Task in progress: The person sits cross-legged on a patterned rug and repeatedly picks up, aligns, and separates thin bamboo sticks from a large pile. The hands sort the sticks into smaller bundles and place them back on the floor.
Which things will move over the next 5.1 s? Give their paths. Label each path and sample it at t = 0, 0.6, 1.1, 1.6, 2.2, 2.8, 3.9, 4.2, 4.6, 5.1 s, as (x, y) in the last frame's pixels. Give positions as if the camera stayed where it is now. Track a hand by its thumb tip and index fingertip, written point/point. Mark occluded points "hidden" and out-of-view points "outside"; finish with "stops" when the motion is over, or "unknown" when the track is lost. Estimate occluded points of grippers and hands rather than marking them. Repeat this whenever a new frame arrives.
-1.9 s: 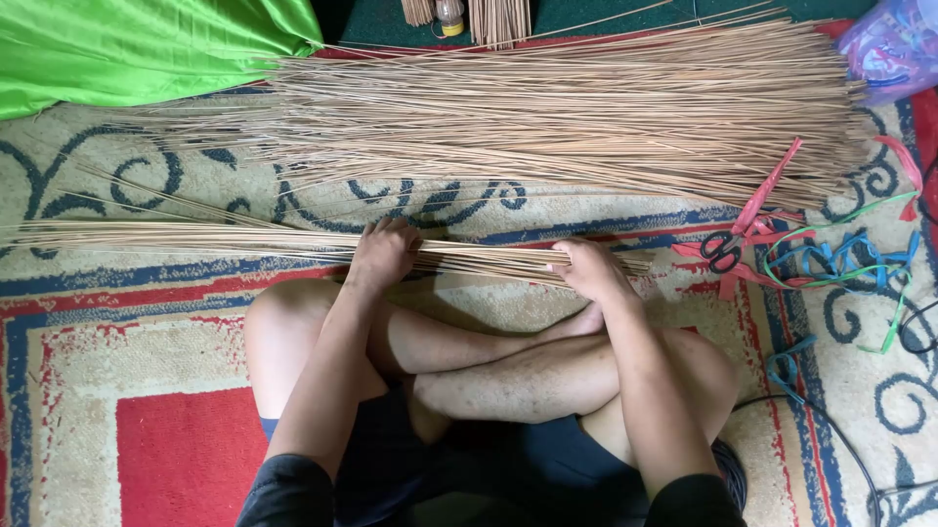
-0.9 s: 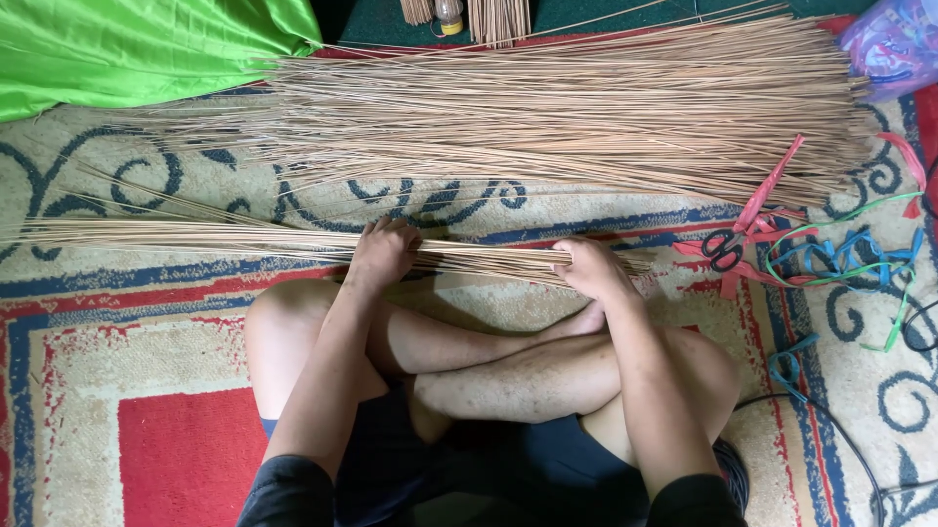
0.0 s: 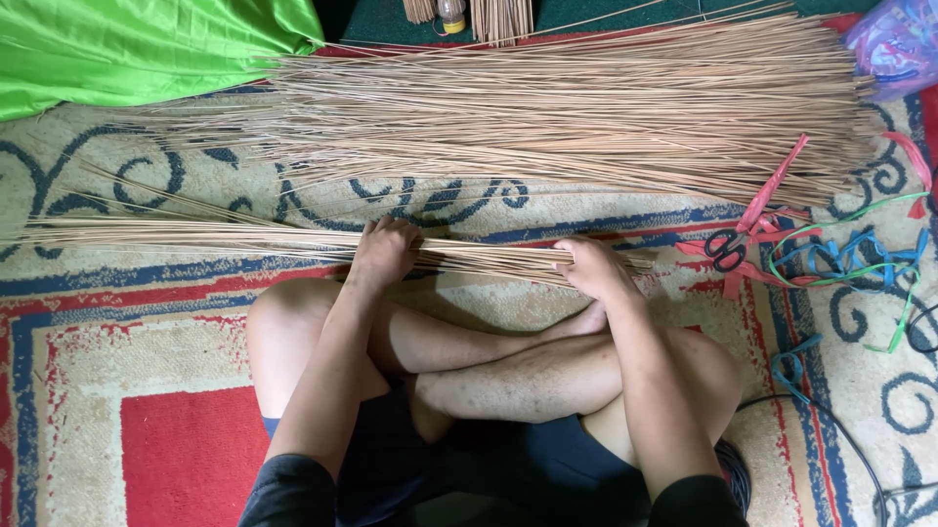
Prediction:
small bundle of thin bamboo sticks: (432, 255) (432, 253) (434, 255) (426, 251) (447, 260) (433, 253) (427, 234) stops
left hand: (414, 255)/(416, 241) (419, 256)/(417, 241) (419, 258)/(416, 246) (401, 256)/(403, 243) (426, 254)/(422, 246) (418, 249)/(414, 244) (413, 231)/(406, 234) stops
right hand: (561, 270)/(554, 256) (559, 271)/(554, 256) (563, 280)/(558, 266) (563, 275)/(558, 251) (581, 287)/(572, 269) (572, 276)/(561, 264) (532, 286)/(529, 270) (531, 280)/(528, 275) (533, 277)/(520, 269) (533, 275)/(527, 263)

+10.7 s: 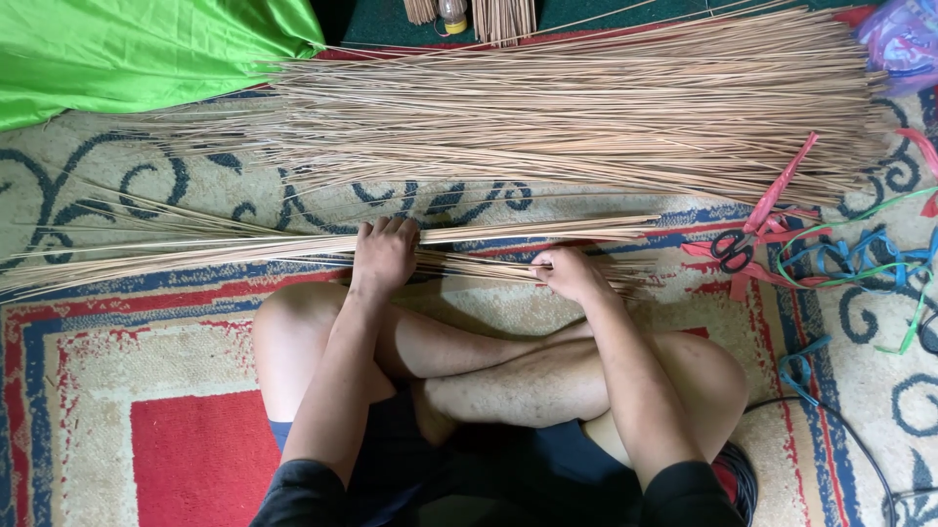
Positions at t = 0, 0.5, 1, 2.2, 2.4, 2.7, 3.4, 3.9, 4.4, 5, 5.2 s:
small bundle of thin bamboo sticks: (429, 239) (429, 240) (429, 240) (429, 241) (430, 240) (433, 245) (439, 257) stops
left hand: (410, 239)/(410, 241) (413, 240)/(410, 241) (413, 245)/(410, 240) (412, 242)/(411, 241) (414, 245)/(411, 241) (416, 248)/(415, 244) (423, 260)/(427, 248) stops
right hand: (534, 275)/(531, 271) (538, 271)/(532, 271) (535, 275)/(532, 272) (535, 287)/(519, 271) (529, 287)/(521, 266) (525, 259)/(528, 251) (558, 268)/(555, 259) stops

